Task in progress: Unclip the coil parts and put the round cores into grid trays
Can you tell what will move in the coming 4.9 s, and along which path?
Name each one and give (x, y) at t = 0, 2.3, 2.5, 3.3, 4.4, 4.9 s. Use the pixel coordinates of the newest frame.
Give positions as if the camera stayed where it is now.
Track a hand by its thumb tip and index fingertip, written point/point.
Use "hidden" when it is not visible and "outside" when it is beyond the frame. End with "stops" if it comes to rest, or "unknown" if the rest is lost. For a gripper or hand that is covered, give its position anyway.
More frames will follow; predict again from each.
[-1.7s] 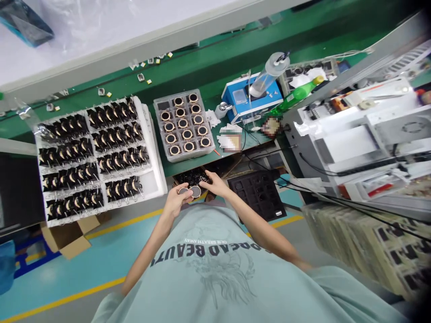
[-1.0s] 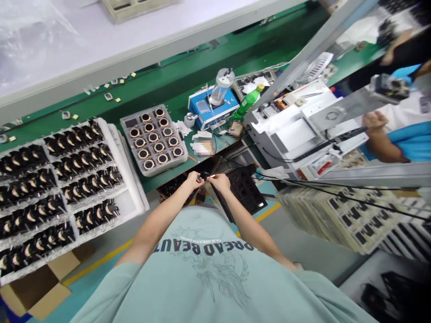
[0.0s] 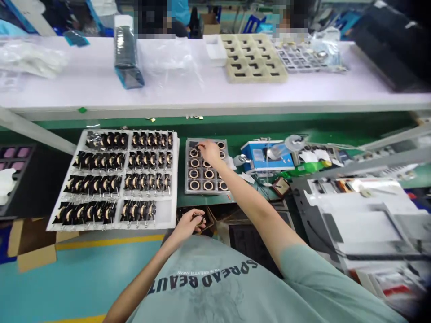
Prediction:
round gold-rimmed core: (199, 146) (200, 133) (200, 133) (200, 133) hidden hidden
round gold-rimmed core: (203, 220) (267, 227) (261, 223) (219, 223) (198, 189) (191, 188)
clear plastic grid tray: hidden outside outside (261, 198) (207, 166) (207, 166)
left hand: (204, 217)/(204, 214) (283, 234)/(267, 224) (273, 228)/(261, 218) (226, 221)/(224, 217) (187, 212)/(184, 196) (156, 215)/(152, 216)
right hand: (202, 147)/(199, 147) outside outside (273, 237)/(269, 232) (201, 189)/(199, 188) (192, 192)/(191, 191)

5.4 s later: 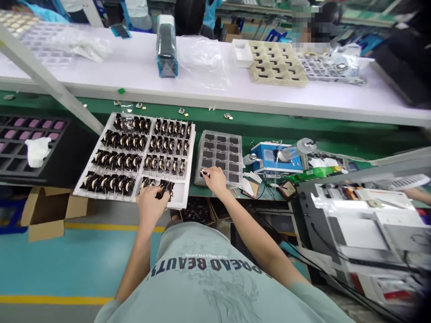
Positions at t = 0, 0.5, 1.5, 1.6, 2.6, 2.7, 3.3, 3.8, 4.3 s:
round gold-rimmed core: (168, 189) (184, 186) (185, 186) (184, 183) (179, 184) stops
round gold-rimmed core: (160, 189) (176, 186) (179, 185) (178, 184) (174, 184) stops
left hand: (167, 191)/(166, 194) (180, 186)/(182, 184) (180, 187)/(184, 187) (179, 185)/(183, 186) (174, 186)/(179, 186) stops

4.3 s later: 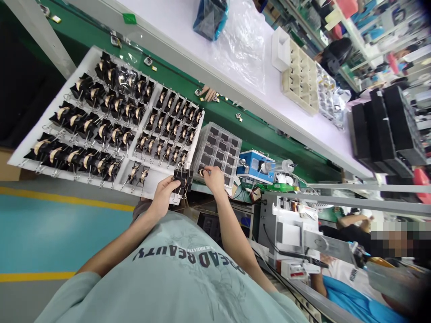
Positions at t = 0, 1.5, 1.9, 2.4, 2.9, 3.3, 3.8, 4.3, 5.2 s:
round gold-rimmed core: (186, 180) (185, 178) (186, 179) (216, 191) (239, 203) (240, 202) (229, 193) (225, 209) (217, 205)
round gold-rimmed core: (179, 179) (178, 177) (179, 177) (211, 189) (236, 198) (233, 197) (224, 189) (217, 204) (213, 199)
left hand: (181, 181)/(184, 182) (179, 180)/(180, 182) (181, 180)/(183, 180) (214, 190)/(211, 189) (246, 207)/(237, 196) (245, 205)/(234, 196) (231, 196)/(222, 189) (224, 216)/(222, 201) (219, 206)/(216, 200)
right hand: (206, 172)/(204, 170) (206, 173)/(203, 173) (205, 173)/(201, 172) (220, 194)/(214, 196) (238, 213)/(236, 211) (234, 219)/(230, 213) (208, 215)/(206, 215) (241, 205)/(229, 204) (222, 207)/(219, 196)

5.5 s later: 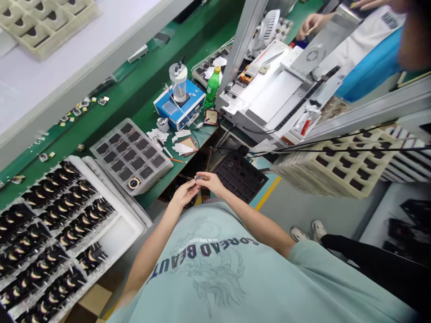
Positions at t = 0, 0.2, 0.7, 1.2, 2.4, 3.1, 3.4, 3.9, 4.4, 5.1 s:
round gold-rimmed core: (198, 179) (207, 165) (214, 166) (139, 177) (132, 186) (130, 181) stops
round gold-rimmed core: (191, 186) (193, 176) (196, 172) (169, 215) (141, 227) (134, 198) (128, 173) (126, 178) (119, 172) (119, 172)
round gold-rimmed core: hidden hidden hidden (101, 263) (101, 263) (101, 263) (101, 264) (102, 262) (124, 216) (154, 200)
round gold-rimmed core: hidden hidden hidden (92, 273) (92, 273) (92, 273) (91, 273) (92, 272) (108, 233) (138, 206)
left hand: (193, 182)/(194, 180) (191, 173)/(195, 171) (193, 170)/(196, 168) (166, 215)/(167, 208) (141, 234)/(139, 225) (123, 228)/(109, 218) (98, 271)/(95, 272) (96, 275)/(104, 275) (101, 243)/(116, 232) (143, 207)/(140, 202)
right hand: (196, 181)/(196, 175) (204, 168)/(208, 167) (215, 165)/(213, 162) (136, 179)/(135, 179) (132, 190)/(132, 191) (126, 201)/(125, 203) (122, 175)/(122, 174) (123, 185)/(126, 183) (122, 220)/(130, 219) (156, 218)/(159, 210)

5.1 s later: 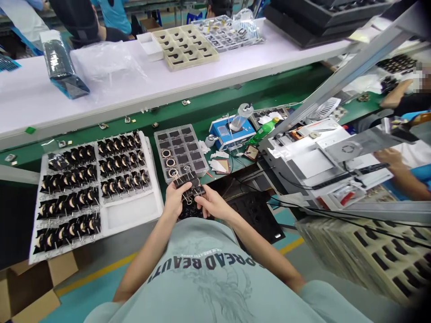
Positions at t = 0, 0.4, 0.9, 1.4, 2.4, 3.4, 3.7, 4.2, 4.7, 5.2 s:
round gold-rimmed core: (194, 186) (194, 188) (191, 194) (210, 211) (225, 194) (197, 169) (163, 151) stops
round gold-rimmed core: (183, 182) (182, 187) (180, 194) (203, 203) (215, 196) (197, 201) (178, 204) (164, 203) (160, 202) (164, 179)
left hand: (192, 183)/(186, 180) (193, 187)/(188, 186) (191, 195)/(183, 188) (210, 212)/(207, 195) (214, 192)/(218, 193) (199, 192)/(199, 197) (179, 197)/(180, 201) (163, 196)/(166, 200) (159, 196)/(160, 197) (166, 180)/(163, 182)
right hand: (195, 198)/(196, 195) (184, 207)/(191, 214) (197, 194)/(195, 195) (214, 191)/(209, 191) (222, 195)/(222, 192) (198, 166)/(196, 165) (166, 149)/(165, 150) (164, 150)/(166, 151) (165, 154)/(165, 154) (169, 186)/(165, 184)

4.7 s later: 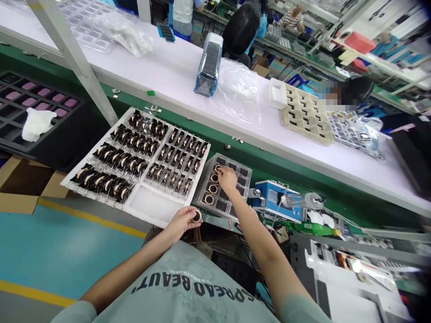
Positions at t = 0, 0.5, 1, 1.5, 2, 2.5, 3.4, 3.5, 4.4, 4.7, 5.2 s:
round gold-rimmed core: (197, 216) (219, 205) (231, 166) (219, 162) (279, 181) stops
bunch of cores in black binder clips: (123, 191) (123, 191) (124, 189) (123, 188) (136, 188) (224, 210) (260, 223) (250, 224) (229, 243) (238, 250) (233, 255)
left hand: (199, 210)/(198, 211) (217, 203)/(213, 202) (132, 194)/(126, 190) (129, 193)/(124, 194) (140, 190)/(135, 189) (227, 219)/(221, 209) unknown
right hand: (220, 171)/(218, 170) (214, 210)/(210, 203) (235, 166)/(233, 163) (223, 165)/(221, 165) (219, 168)/(217, 168) (240, 231)/(230, 233) (237, 238)/(236, 238) (231, 236)/(231, 244) (243, 242)/(231, 236) (246, 252)/(241, 238) (243, 246)/(235, 243)

